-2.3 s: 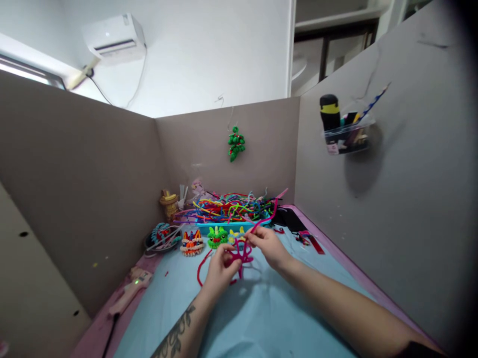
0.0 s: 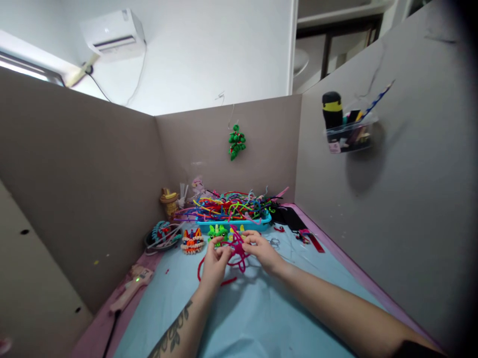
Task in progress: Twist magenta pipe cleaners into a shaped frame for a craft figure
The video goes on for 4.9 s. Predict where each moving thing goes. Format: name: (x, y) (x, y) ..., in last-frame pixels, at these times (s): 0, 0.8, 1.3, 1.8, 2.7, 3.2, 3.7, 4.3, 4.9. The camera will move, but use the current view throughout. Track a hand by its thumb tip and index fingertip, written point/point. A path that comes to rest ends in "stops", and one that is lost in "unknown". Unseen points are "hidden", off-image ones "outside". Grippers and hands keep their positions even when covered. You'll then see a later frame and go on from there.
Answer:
magenta pipe cleaner frame: (238, 249) (237, 245) (236, 248) (238, 251) (241, 254) (243, 254) (245, 257) stops
left hand: (229, 247)/(223, 240) (237, 256)/(230, 244) (232, 254)/(229, 246) (241, 260)/(239, 246) (244, 263)/(240, 251) (246, 263)/(239, 249) (247, 262)/(239, 248) (247, 265)/(241, 250) (245, 265)/(242, 251)
right hand: (241, 245)/(245, 249) (241, 245)/(244, 250) (242, 249)/(242, 251) (245, 257)/(243, 258) (248, 257)/(246, 253) (253, 259)/(242, 259) (268, 238)/(260, 237) (266, 247)/(263, 247) (257, 244)/(256, 254)

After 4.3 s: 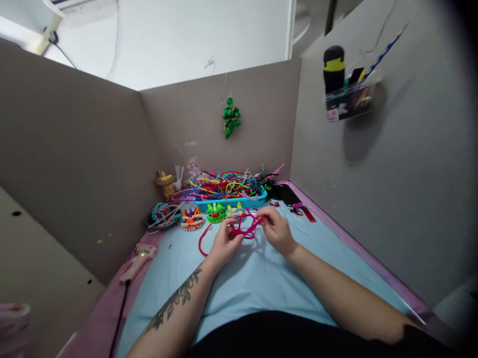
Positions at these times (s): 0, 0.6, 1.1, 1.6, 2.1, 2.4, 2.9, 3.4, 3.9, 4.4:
magenta pipe cleaner frame: (243, 227) (244, 225) (241, 224) (241, 223) (241, 223) (242, 224) (243, 224) (235, 219) (239, 228) (240, 228)
left hand: (243, 235)/(238, 223) (241, 236)/(238, 224) (238, 233)/(234, 221) (239, 232)/(234, 222) (238, 231)/(233, 220) (241, 235)/(238, 223) (238, 234)/(236, 222) (233, 226)/(227, 216) (244, 235)/(234, 219) (240, 231)/(233, 219)
right hand: (261, 218)/(258, 218) (253, 216)/(252, 226) (248, 221)/(250, 225) (248, 223)/(247, 223) (248, 222)/(251, 224) (252, 216)/(254, 219) (253, 220)/(255, 214) (263, 220)/(262, 218) (246, 230)/(242, 229) (246, 231)/(241, 231)

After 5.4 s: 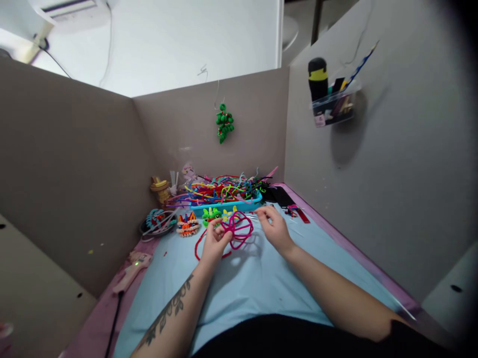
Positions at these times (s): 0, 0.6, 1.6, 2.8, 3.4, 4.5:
left hand: (231, 232)/(223, 222) (224, 228)/(214, 219) (234, 234)/(225, 222) (241, 238)/(231, 227) (239, 239)/(231, 228) (228, 231)/(219, 222)
right hand: (259, 214)/(254, 215) (255, 225)/(251, 223) (243, 233)/(239, 235) (242, 233)/(239, 235) (245, 233)/(241, 236) (242, 239)/(240, 243)

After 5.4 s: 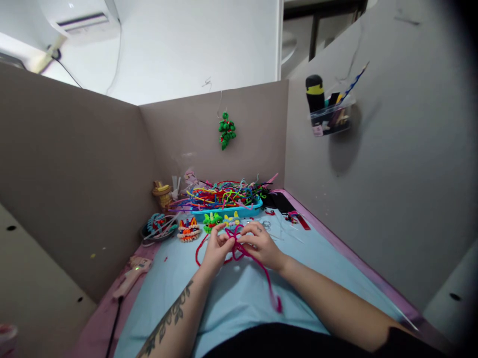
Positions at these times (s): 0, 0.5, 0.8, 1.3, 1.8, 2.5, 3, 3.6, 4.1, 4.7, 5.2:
magenta pipe cleaner frame: (236, 244) (240, 240) (238, 245) (243, 237) (240, 239) (236, 239) stops
left hand: (235, 238)/(227, 227) (240, 245)/(234, 234) (243, 250)/(238, 238) (233, 238)/(233, 239) (242, 246)/(240, 250) (240, 240)/(238, 246) (234, 236)/(236, 245) (242, 244)/(238, 252) stops
right hand: (243, 244)/(236, 243) (241, 243)/(239, 231) (242, 243)/(244, 245) (249, 229)/(254, 235) (244, 233)/(247, 241) (242, 240)/(241, 245) (242, 238)/(241, 244) (243, 237)/(246, 243) (243, 236)/(244, 237) (241, 238)/(238, 238) (242, 238)/(240, 243)

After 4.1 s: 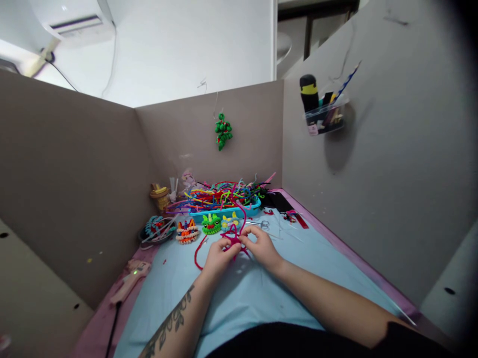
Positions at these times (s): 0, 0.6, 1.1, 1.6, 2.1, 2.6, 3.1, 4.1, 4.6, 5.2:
magenta pipe cleaner frame: (235, 240) (234, 241) (233, 238) (233, 236) (232, 236) (226, 233) (227, 236) (236, 244) (239, 246) (239, 234)
left hand: (241, 244)/(238, 252) (240, 244)/(237, 250) (240, 246)/(237, 251) (239, 246)/(237, 250) (234, 239)/(232, 246) (230, 238)/(227, 246) (229, 236)/(226, 245) (241, 250)/(237, 255) (243, 254)/(240, 258) (233, 239)/(225, 225)
right hand: (242, 237)/(242, 238) (240, 239)/(236, 239) (241, 239)/(239, 243) (241, 241)/(240, 244) (242, 239)/(236, 238) (237, 249)/(238, 253) (239, 247)/(236, 251) (239, 242)/(242, 250) (241, 242)/(241, 240) (247, 226)/(245, 230)

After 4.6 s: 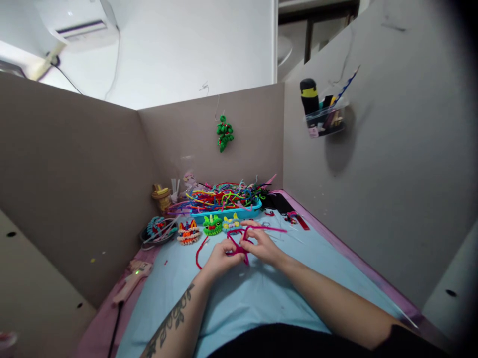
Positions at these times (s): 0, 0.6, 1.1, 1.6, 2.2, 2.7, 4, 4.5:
magenta pipe cleaner frame: (240, 247) (240, 234) (234, 237) (234, 239) (234, 240) (234, 241) (236, 243) (238, 247)
left hand: (244, 255)/(242, 259) (234, 240)/(227, 226) (240, 244)/(230, 226) (241, 245)/(231, 228) (241, 245)/(231, 229) (240, 245)/(231, 229) (242, 247)/(234, 234) (237, 242)/(233, 232)
right hand: (242, 243)/(242, 241) (249, 227)/(246, 231) (242, 236)/(244, 241) (241, 236)/(247, 242) (244, 237)/(243, 239) (241, 240)/(240, 243) (244, 244)/(240, 245) (243, 244)/(238, 247)

